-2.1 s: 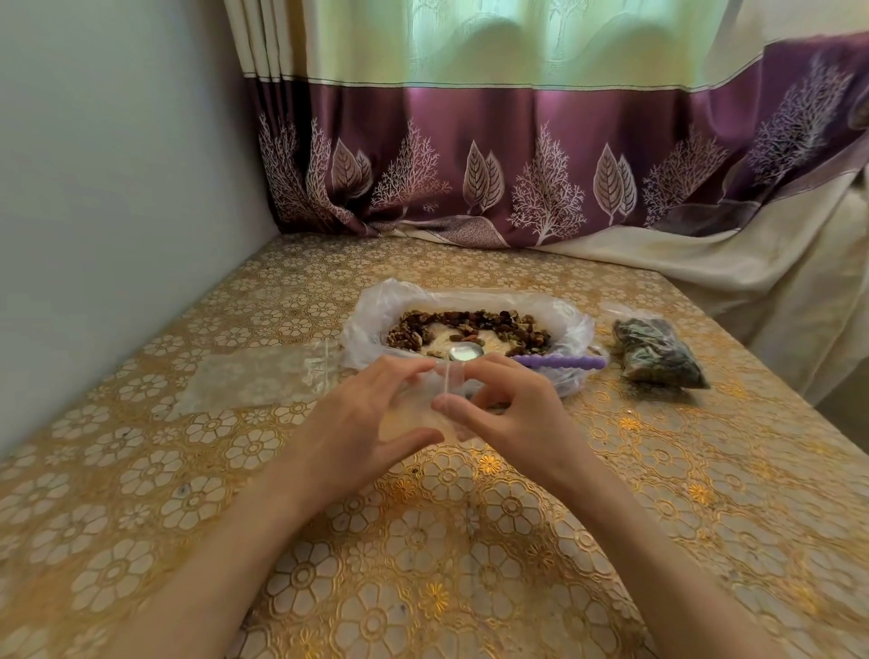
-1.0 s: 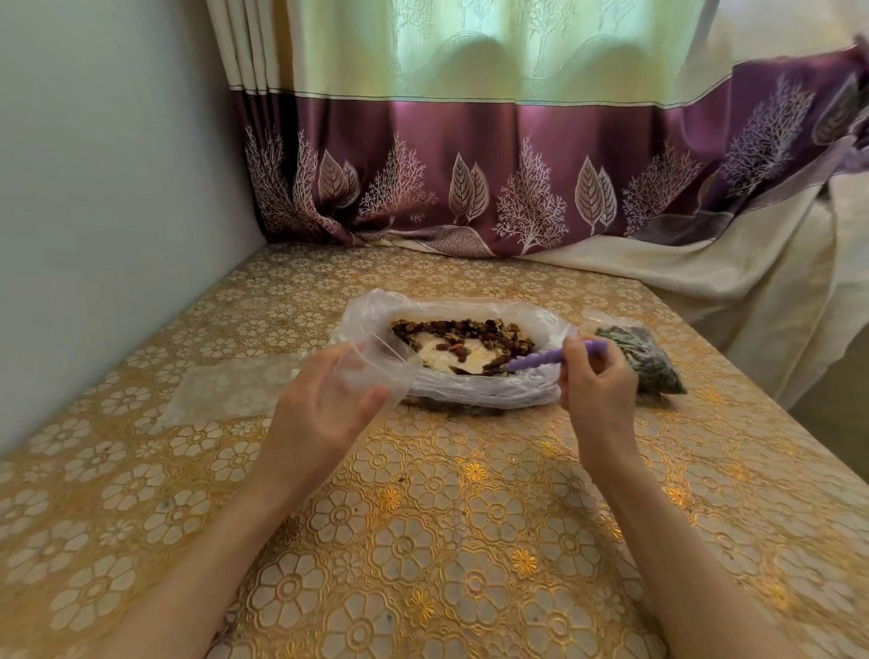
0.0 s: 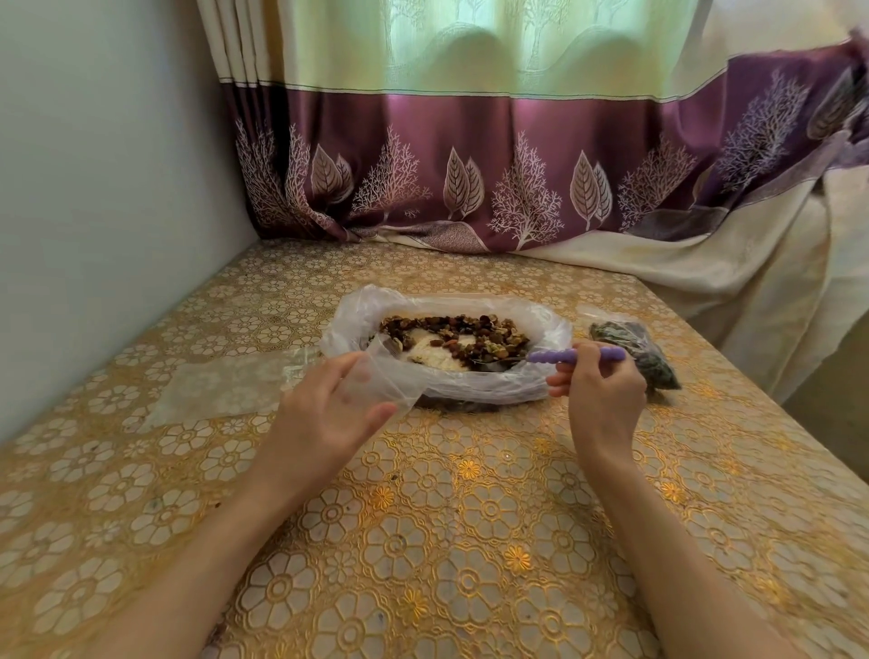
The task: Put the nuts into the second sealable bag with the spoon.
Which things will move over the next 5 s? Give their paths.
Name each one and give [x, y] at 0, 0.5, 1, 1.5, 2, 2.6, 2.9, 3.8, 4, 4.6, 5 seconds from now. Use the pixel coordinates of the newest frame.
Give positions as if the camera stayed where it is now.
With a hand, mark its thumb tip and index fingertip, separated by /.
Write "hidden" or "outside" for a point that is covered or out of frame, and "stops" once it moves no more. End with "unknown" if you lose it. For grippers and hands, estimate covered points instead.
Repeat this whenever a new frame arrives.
purple-handled metal spoon: [546, 357] [491, 347] [440, 359] [539, 342] [535, 353] [535, 350] [534, 344] [450, 349] [503, 327] [534, 339] [525, 340]
left hand: [399, 405]/[372, 354] [399, 399]/[371, 346] [400, 389]/[361, 341] [397, 396]/[360, 346] [398, 396]/[364, 346] [399, 399]/[367, 345] [400, 397]/[366, 343] [388, 387]/[358, 342] [385, 386]/[353, 340] [391, 388]/[356, 337] [393, 392]/[362, 343]
right hand: [586, 342]/[569, 347] [535, 329]/[518, 337] [485, 358]/[464, 348] [584, 327]/[565, 338] [565, 337]/[539, 346] [566, 342]/[541, 345] [565, 340]/[544, 340] [498, 342]/[478, 334] [552, 316]/[535, 319] [560, 316]/[543, 333] [552, 332]/[531, 332]

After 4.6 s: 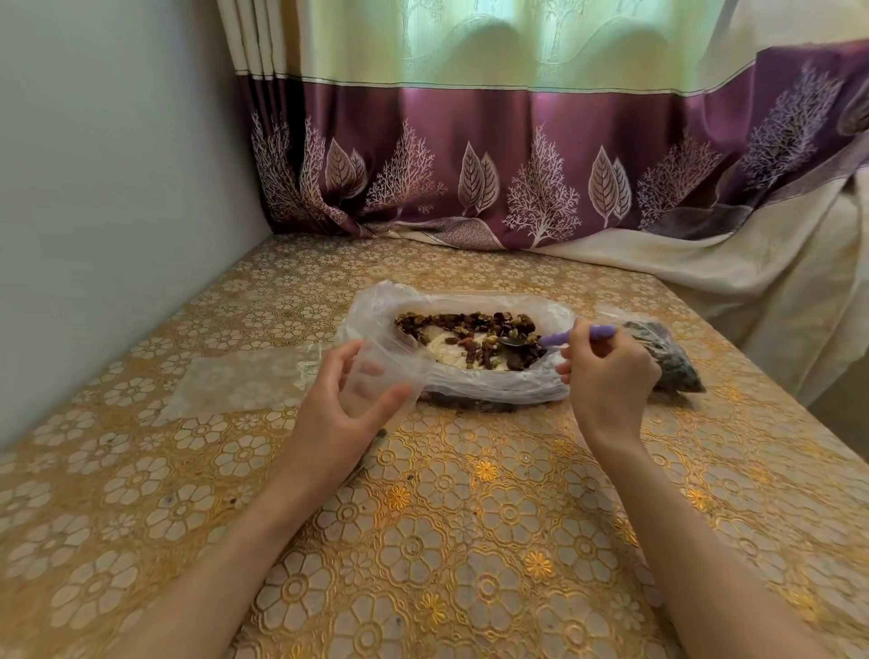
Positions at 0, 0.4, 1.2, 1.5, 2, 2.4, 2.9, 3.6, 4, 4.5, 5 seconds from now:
transparent sealable bag: [367, 391] [368, 393] [358, 388] [350, 386] [350, 385] [353, 381] [354, 380] [353, 383] [341, 379] [317, 370] [292, 360]
purple-handled metal spoon: [557, 338] [548, 339] [532, 315] [475, 324] [485, 307] [561, 325] [522, 321] [528, 301] [459, 294] [434, 272] [496, 322]
left hand: [410, 386]/[373, 334] [411, 390]/[379, 339] [406, 375]/[369, 336] [385, 368]/[355, 332] [392, 366]/[352, 333] [394, 370]/[357, 330] [393, 367]/[358, 330] [389, 371]/[358, 331] [376, 362]/[346, 330] [352, 342]/[328, 317] [316, 313]/[292, 294]
right hand: [582, 315]/[564, 332] [573, 331]/[550, 331] [572, 304]/[555, 313] [522, 307]/[504, 315] [532, 301]/[516, 298] [583, 297]/[566, 316] [544, 309]/[527, 317] [564, 293]/[553, 300] [505, 271]/[490, 282] [484, 256]/[467, 258] [527, 290]/[509, 311]

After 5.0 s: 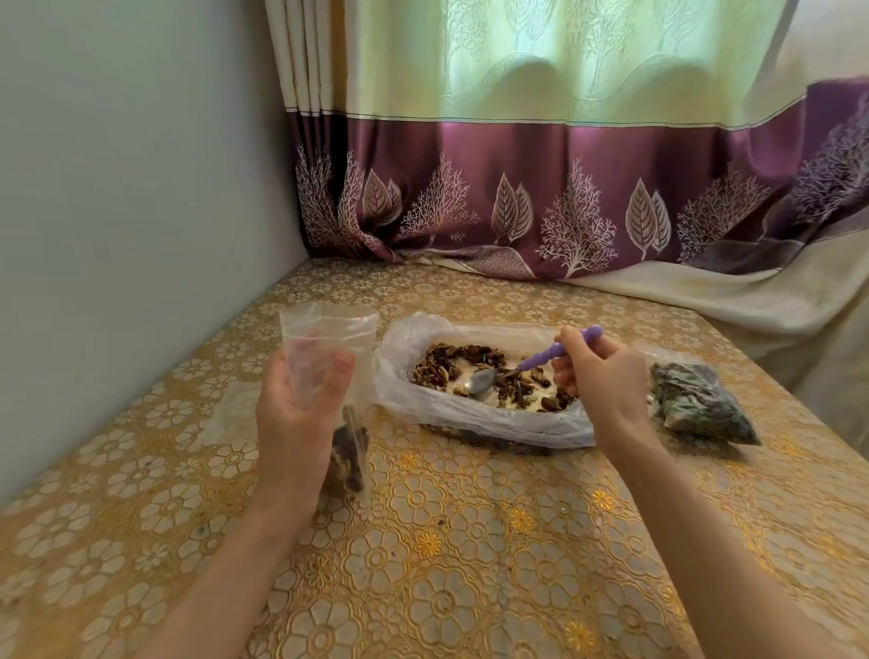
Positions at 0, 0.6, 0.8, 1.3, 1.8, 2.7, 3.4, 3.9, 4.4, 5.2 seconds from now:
transparent sealable bag: [330, 398] [351, 406] [367, 411] [380, 398] [375, 386] [369, 389] [370, 393] stops
purple-handled metal spoon: [534, 361] [492, 371] [496, 371] [519, 336] [476, 315] [567, 345] [525, 354] [526, 351] [485, 313] [532, 336]
left hand: [358, 354]/[332, 330] [394, 373]/[369, 341] [407, 387]/[378, 352] [413, 374]/[392, 347] [414, 365]/[382, 332] [408, 366]/[362, 329] [400, 360]/[373, 339] [402, 367]/[375, 342] stops
right hand: [567, 330]/[548, 351] [521, 365]/[504, 372] [531, 363]/[515, 367] [563, 330]/[547, 333] [513, 291]/[494, 299] [599, 312]/[576, 340] [542, 344]/[519, 353] [558, 338]/[536, 350] [530, 286]/[513, 310] [557, 313]/[537, 333]

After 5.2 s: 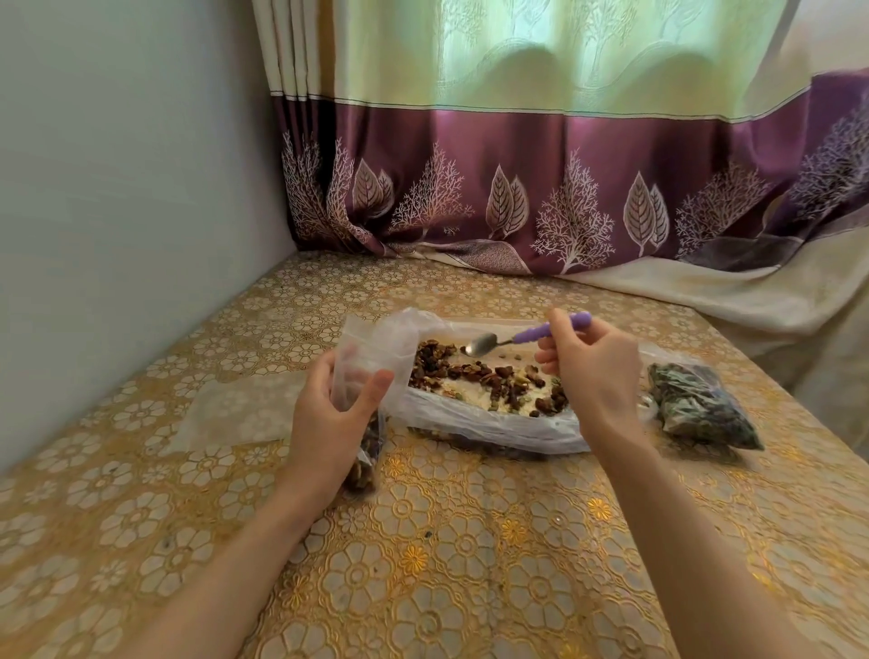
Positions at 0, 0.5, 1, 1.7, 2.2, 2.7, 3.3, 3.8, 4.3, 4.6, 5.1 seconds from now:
purple-handled metal spoon: [527, 334] [480, 352] [491, 355] [472, 314] [488, 303] [575, 328] [523, 359] [504, 362] [506, 306] [461, 308] [478, 294]
left hand: [389, 373]/[362, 338] [391, 372]/[363, 337] [389, 371]/[360, 337] [389, 371]/[353, 339] [388, 372]/[358, 338] [387, 371]/[351, 336] [385, 369]/[351, 336] [385, 368]/[352, 334] [401, 379]/[357, 339] [399, 377]/[350, 337] [381, 363]/[340, 328]
right hand: [554, 310]/[532, 331] [500, 340]/[477, 349] [521, 346]/[495, 360] [527, 296]/[507, 309] [537, 296]/[519, 299] [601, 299]/[585, 321] [558, 340]/[528, 365] [547, 348]/[524, 361] [562, 284]/[533, 306] [513, 271]/[487, 303] [534, 266]/[509, 285]

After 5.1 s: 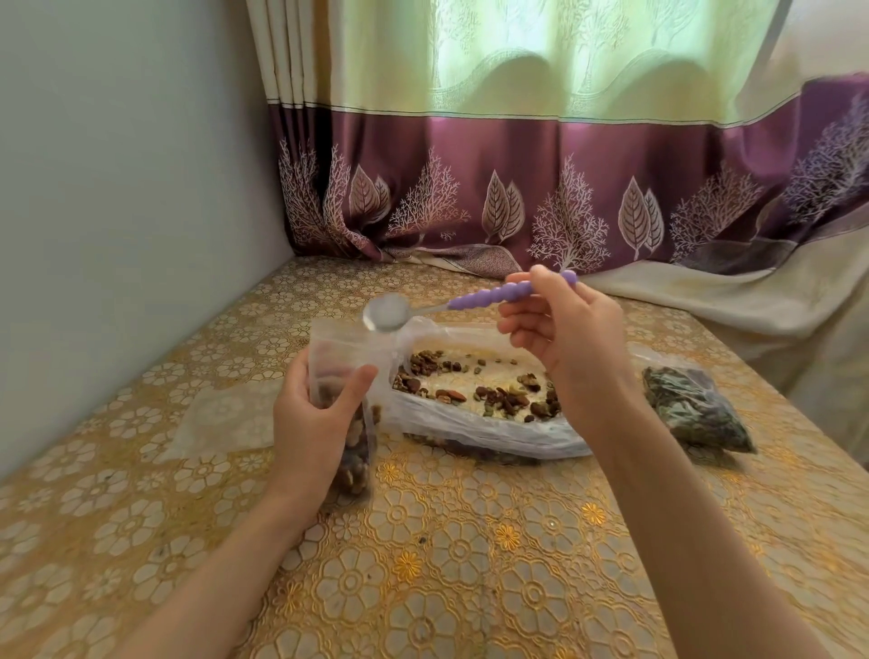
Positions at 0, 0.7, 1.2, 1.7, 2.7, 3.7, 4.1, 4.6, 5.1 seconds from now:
purple-handled metal spoon: [471, 300] [521, 371] [490, 380] [516, 336] [502, 308] [468, 375] [486, 369] [495, 317] [447, 325]
left hand: [375, 369]/[335, 334] [361, 358]/[338, 336] [365, 358]/[338, 331] [395, 379]/[365, 345] [381, 375]/[350, 343] [380, 374]/[351, 343] [378, 373]/[353, 347] [380, 372]/[350, 345] [380, 373]/[347, 340]
right hand: [526, 272]/[501, 291] [558, 338]/[539, 356] [529, 361]/[509, 378] [572, 322]/[554, 333] [557, 275]/[533, 300] [495, 360]/[473, 379] [528, 365]/[510, 368] [551, 308]/[532, 316] [498, 310]/[474, 304]

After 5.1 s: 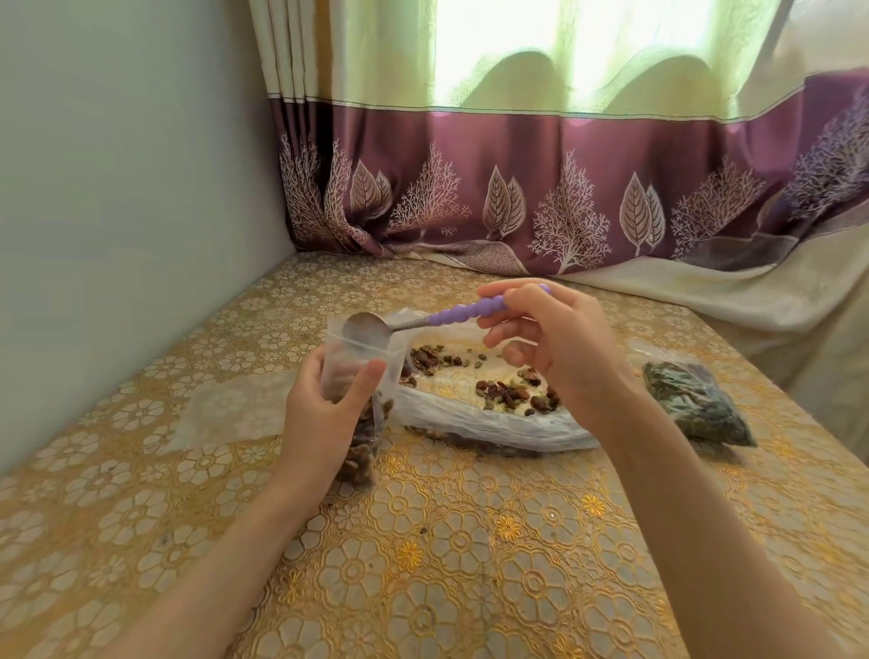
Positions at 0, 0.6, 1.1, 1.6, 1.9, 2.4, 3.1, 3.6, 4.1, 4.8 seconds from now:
transparent sealable bag: [352, 399] [352, 398] [352, 398] [352, 397] [352, 398] [350, 397] [343, 397] [333, 392] [338, 394] [357, 391]
purple-handled metal spoon: [448, 317] [514, 344] [491, 354] [474, 357] [496, 346] [456, 313] [511, 305] [478, 361] [447, 371] [498, 349]
left hand: [381, 365]/[348, 333] [379, 363]/[348, 333] [380, 364]/[346, 335] [380, 363]/[346, 335] [379, 364]/[345, 333] [376, 359]/[349, 335] [367, 352]/[349, 335] [347, 343]/[329, 326] [356, 349]/[340, 329] [395, 387]/[351, 332]
right hand: [499, 303]/[475, 296] [540, 316]/[516, 344] [517, 332]/[489, 351] [510, 345]/[484, 362] [541, 338]/[520, 346] [516, 287]/[492, 308] [560, 277]/[534, 301] [508, 322]/[488, 360] [471, 356]/[454, 378] [545, 333]/[527, 344]

